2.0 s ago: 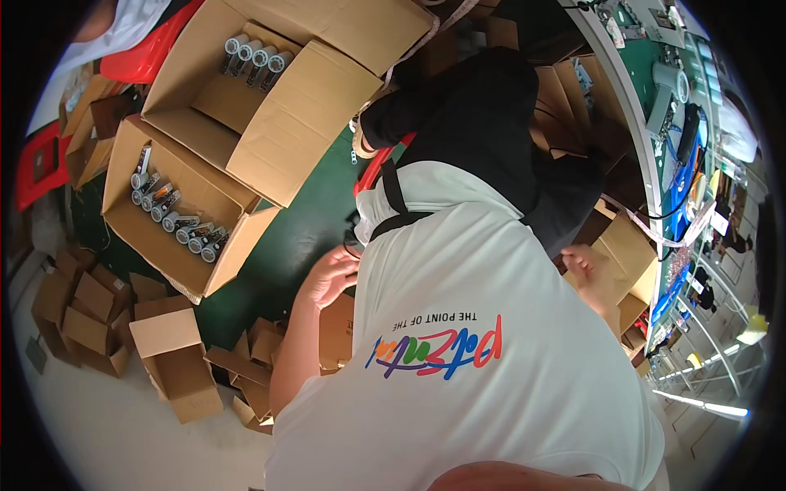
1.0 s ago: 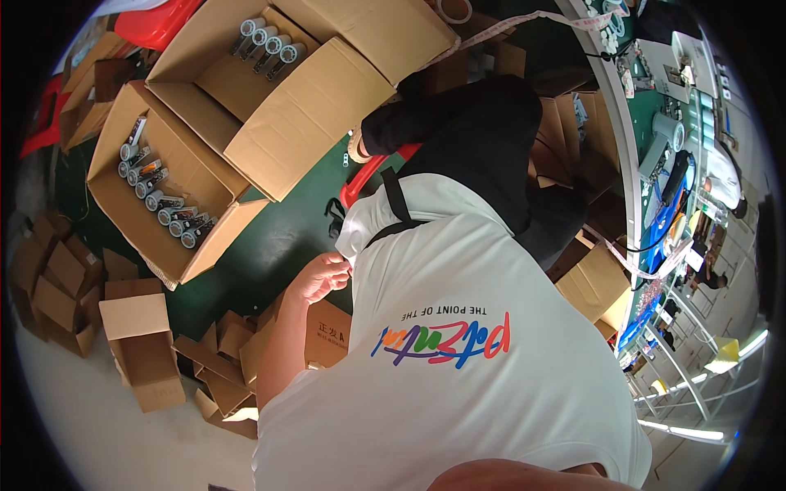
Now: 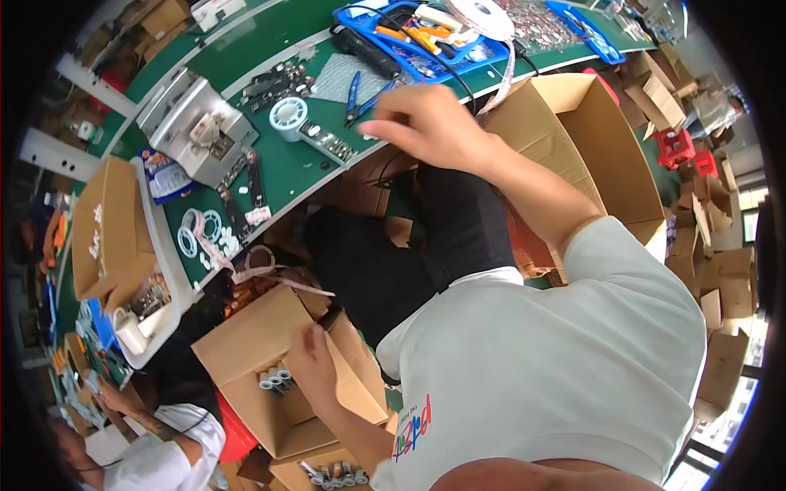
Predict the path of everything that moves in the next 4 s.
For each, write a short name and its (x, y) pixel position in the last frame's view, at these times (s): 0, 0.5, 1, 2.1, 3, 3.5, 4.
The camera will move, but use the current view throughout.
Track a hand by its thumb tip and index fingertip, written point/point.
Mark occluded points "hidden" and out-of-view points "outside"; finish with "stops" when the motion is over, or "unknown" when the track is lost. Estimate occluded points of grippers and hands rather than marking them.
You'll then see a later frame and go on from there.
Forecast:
light blue handheld fan body: (307, 130) (302, 131) (329, 141) (375, 153) (383, 150) stops
light blue ring cover: (289, 113) (284, 109) (305, 122) (360, 126) (371, 123) stops
round silver metal plate: (289, 113) (284, 109) (305, 123) (359, 129) (369, 125) stops
left hand: (319, 333)/(319, 330) (305, 163)/(308, 161) (351, 157)/(345, 140) (398, 174)/(393, 157) (407, 177)/(398, 155) (408, 180)/(399, 157) unknown
right hand: (367, 138)/(389, 125) (332, 162)/(341, 141) (377, 182)/(379, 165) (409, 199)/(408, 189) (415, 202)/(414, 188) stops

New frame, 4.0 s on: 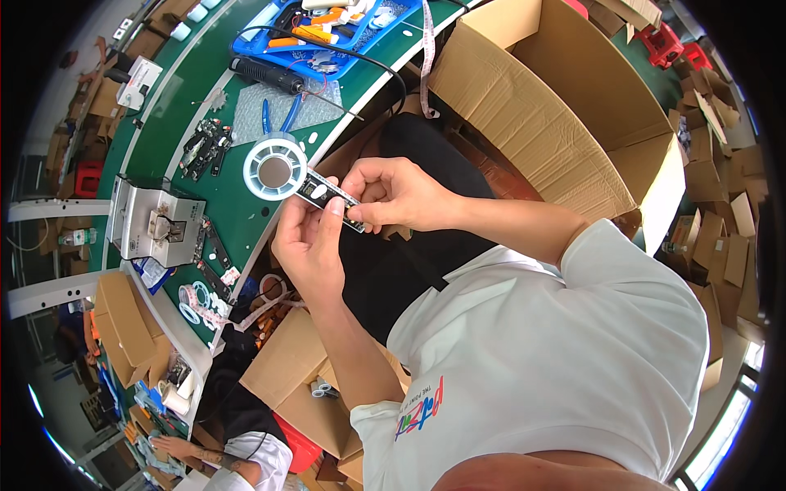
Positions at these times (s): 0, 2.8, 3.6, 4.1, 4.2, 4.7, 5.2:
light blue handheld fan body: (305, 184) (306, 188) (308, 188) (297, 188) (286, 195) (310, 167) (310, 169)
light blue ring cover: (274, 169) (277, 176) (279, 173) (266, 177) (248, 188) (277, 153) (278, 156)
round silver metal plate: (274, 172) (277, 178) (279, 176) (264, 179) (247, 192) (274, 155) (276, 160)
right hand: (356, 220)/(354, 207) (356, 223)/(353, 208) (357, 224)/(355, 210) (350, 219)/(349, 206) (338, 225)/(339, 214) (355, 206)/(354, 200) (355, 209)/(357, 205)

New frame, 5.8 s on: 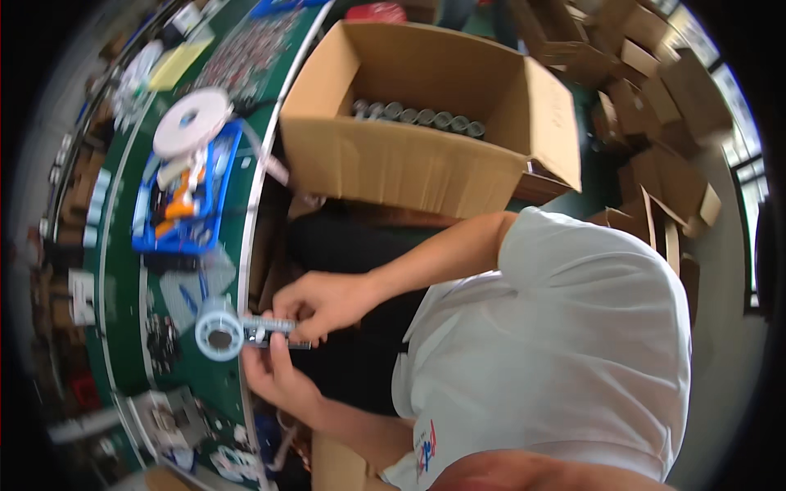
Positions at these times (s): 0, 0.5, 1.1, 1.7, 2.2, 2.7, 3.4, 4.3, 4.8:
light blue handheld fan body: (244, 331) (252, 331) (252, 332) (252, 332) (254, 333) (249, 344) (242, 360) (225, 375) (206, 375)
light blue ring cover: (219, 336) (226, 329) (226, 331) (227, 330) (228, 332) (222, 344) (213, 361) (200, 376) (186, 372)
round silver metal plate: (219, 339) (226, 331) (227, 332) (227, 332) (229, 334) (223, 346) (215, 363) (200, 378) (185, 374)

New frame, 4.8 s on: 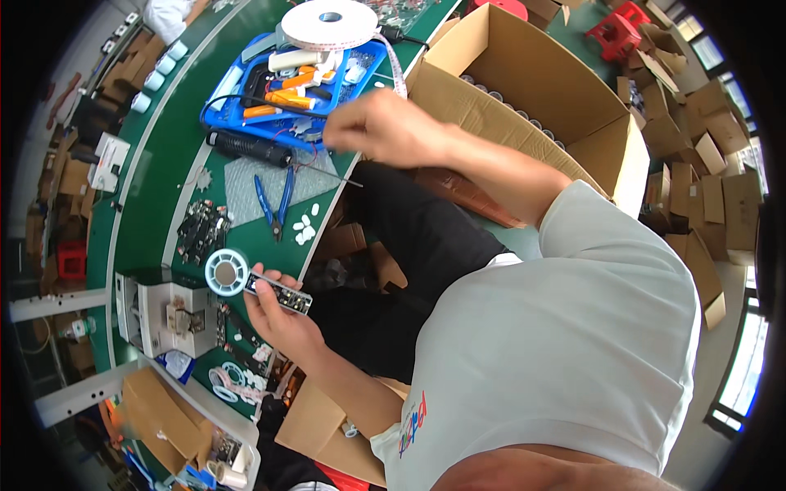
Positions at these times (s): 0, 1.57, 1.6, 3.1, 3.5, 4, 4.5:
light blue ring cover: (226, 273) (229, 262) (230, 263) (240, 263) stops
round silver metal plate: (225, 274) (228, 262) (230, 264) (240, 263) stops
left hand: (258, 285)/(259, 266) (259, 279)/(263, 259) (262, 279)/(263, 260) (282, 275)/(272, 257) stops
right hand: (337, 148)/(335, 145) (375, 64)/(375, 60) (376, 64)/(374, 60) (279, 242)/(250, 250) (281, 246)/(251, 252) (277, 254)/(246, 256) (274, 237)/(251, 244)

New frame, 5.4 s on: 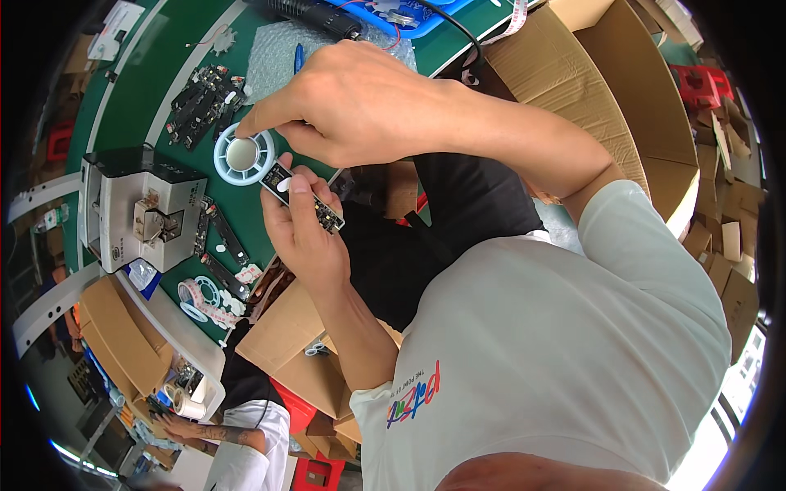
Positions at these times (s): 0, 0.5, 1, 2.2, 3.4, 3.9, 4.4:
light blue ring cover: (243, 153) (256, 147) (254, 143) (246, 146) (251, 142) (260, 109) (260, 109)
round silver metal plate: (242, 153) (260, 145) (255, 140) (245, 143) (250, 140) (241, 143) (252, 145)
right hand: (304, 121)/(266, 129) (329, 107)/(285, 121) (323, 114)/(278, 119) (297, 130)/(260, 126) (304, 141)/(259, 116) (303, 130)/(259, 112) (297, 141)/(258, 102)

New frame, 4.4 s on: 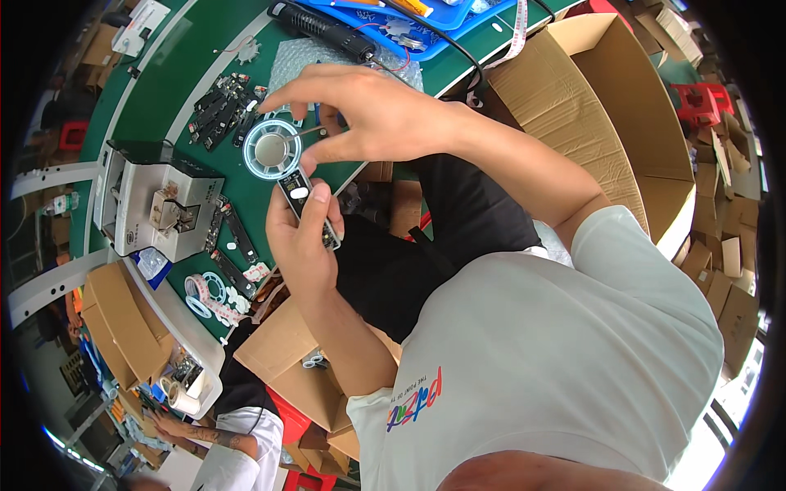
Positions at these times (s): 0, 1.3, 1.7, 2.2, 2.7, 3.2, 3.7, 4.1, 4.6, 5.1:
light blue handheld fan body: (290, 179) (287, 176) (285, 176) (273, 178) (288, 171) (288, 173) (292, 168) stops
left hand: (314, 189)/(313, 171) (293, 166)/(266, 154) (289, 164)/(266, 152) (285, 167)/(265, 158) (292, 157)/(268, 150) (289, 157)/(267, 149) (283, 161)/(264, 153) (289, 159)/(265, 152) stops
right hand: (313, 148)/(280, 111) (330, 122)/(340, 116) (320, 134)/(329, 125) (307, 145)/(312, 137) (321, 137)/(327, 127) (317, 126)/(324, 119) (333, 123)/(339, 122) (338, 128)/(341, 126) (331, 130)/(340, 124) (336, 130)/(341, 132)

